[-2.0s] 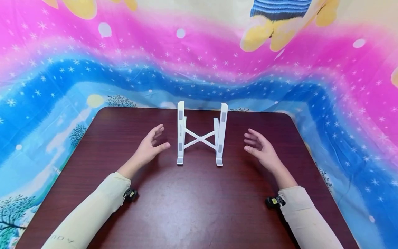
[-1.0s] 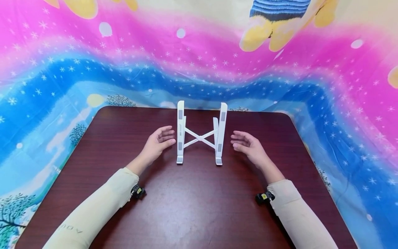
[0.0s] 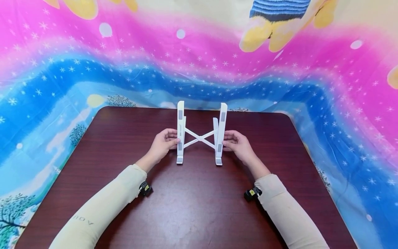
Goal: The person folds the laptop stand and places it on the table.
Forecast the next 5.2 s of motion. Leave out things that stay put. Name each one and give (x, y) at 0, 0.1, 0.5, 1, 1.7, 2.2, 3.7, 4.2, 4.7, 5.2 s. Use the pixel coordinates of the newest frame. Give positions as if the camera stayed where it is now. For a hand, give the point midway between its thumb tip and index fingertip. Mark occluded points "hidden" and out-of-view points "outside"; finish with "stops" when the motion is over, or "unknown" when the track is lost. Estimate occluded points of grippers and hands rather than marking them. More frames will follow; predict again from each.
white folding laptop stand: (200, 138) (200, 139) (200, 138) (200, 139) (200, 138) (201, 137) (202, 134) (203, 133) stops
left hand: (181, 136) (181, 137) (181, 138) (181, 139) (181, 138) (182, 138) (186, 138) (188, 137) (189, 137) (192, 137)

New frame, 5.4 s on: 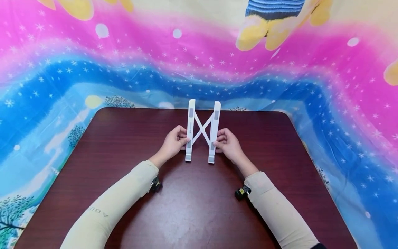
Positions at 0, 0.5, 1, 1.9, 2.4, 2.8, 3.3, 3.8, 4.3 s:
left hand: (191, 137) (193, 137) (195, 136) (199, 137) (203, 137) (202, 138) (203, 139) (202, 149) (201, 147)
right hand: (217, 139) (215, 139) (214, 139) (211, 139) (210, 139) (210, 139) (213, 134) (215, 105) (214, 106)

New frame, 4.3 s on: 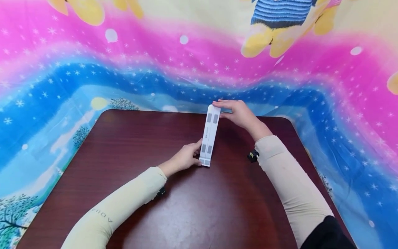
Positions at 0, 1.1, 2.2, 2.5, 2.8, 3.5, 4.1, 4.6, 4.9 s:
white folding laptop stand: (210, 134) (215, 137) (220, 138) (222, 139) (221, 140) (221, 144) stops
left hand: (204, 151) (206, 154) (206, 155) (205, 155) (205, 154) (209, 148) (237, 130) (244, 127) (245, 127)
right hand: (218, 110) (223, 114) (234, 118) (237, 121) (237, 122) (243, 129) (250, 142) (250, 149) (251, 152)

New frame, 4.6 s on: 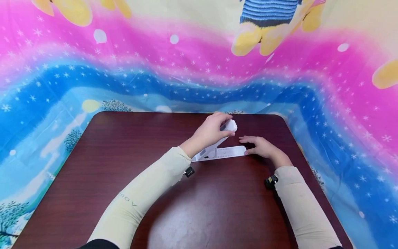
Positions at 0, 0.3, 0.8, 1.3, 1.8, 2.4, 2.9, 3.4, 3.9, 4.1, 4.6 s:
white folding laptop stand: (215, 145) (215, 145) (217, 144) (219, 144) (218, 143) (218, 143) (216, 143) (213, 143) (210, 143) stops
left hand: (236, 125) (237, 125) (236, 122) (236, 121) (233, 120) (230, 121) (227, 122) (222, 122) (217, 122) stops
right hand: (244, 147) (244, 150) (245, 154) (244, 156) (237, 159) (235, 160) (228, 161) (221, 163) (216, 162) (214, 163) (216, 158)

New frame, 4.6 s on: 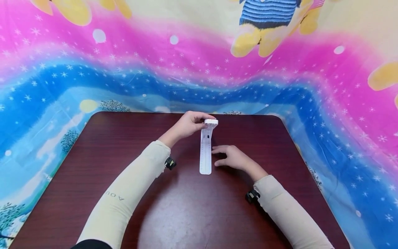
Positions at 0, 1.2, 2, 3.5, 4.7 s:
left hand: (213, 123) (204, 135) (206, 139) (208, 136) (208, 128)
right hand: (215, 158) (213, 138) (213, 139) (213, 135) (214, 131)

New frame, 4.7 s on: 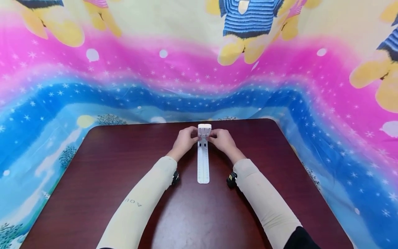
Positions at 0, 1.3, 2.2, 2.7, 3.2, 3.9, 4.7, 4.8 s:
left hand: (202, 135) (203, 137) (203, 138) (203, 138) (203, 139) (202, 140) (203, 143) (203, 144)

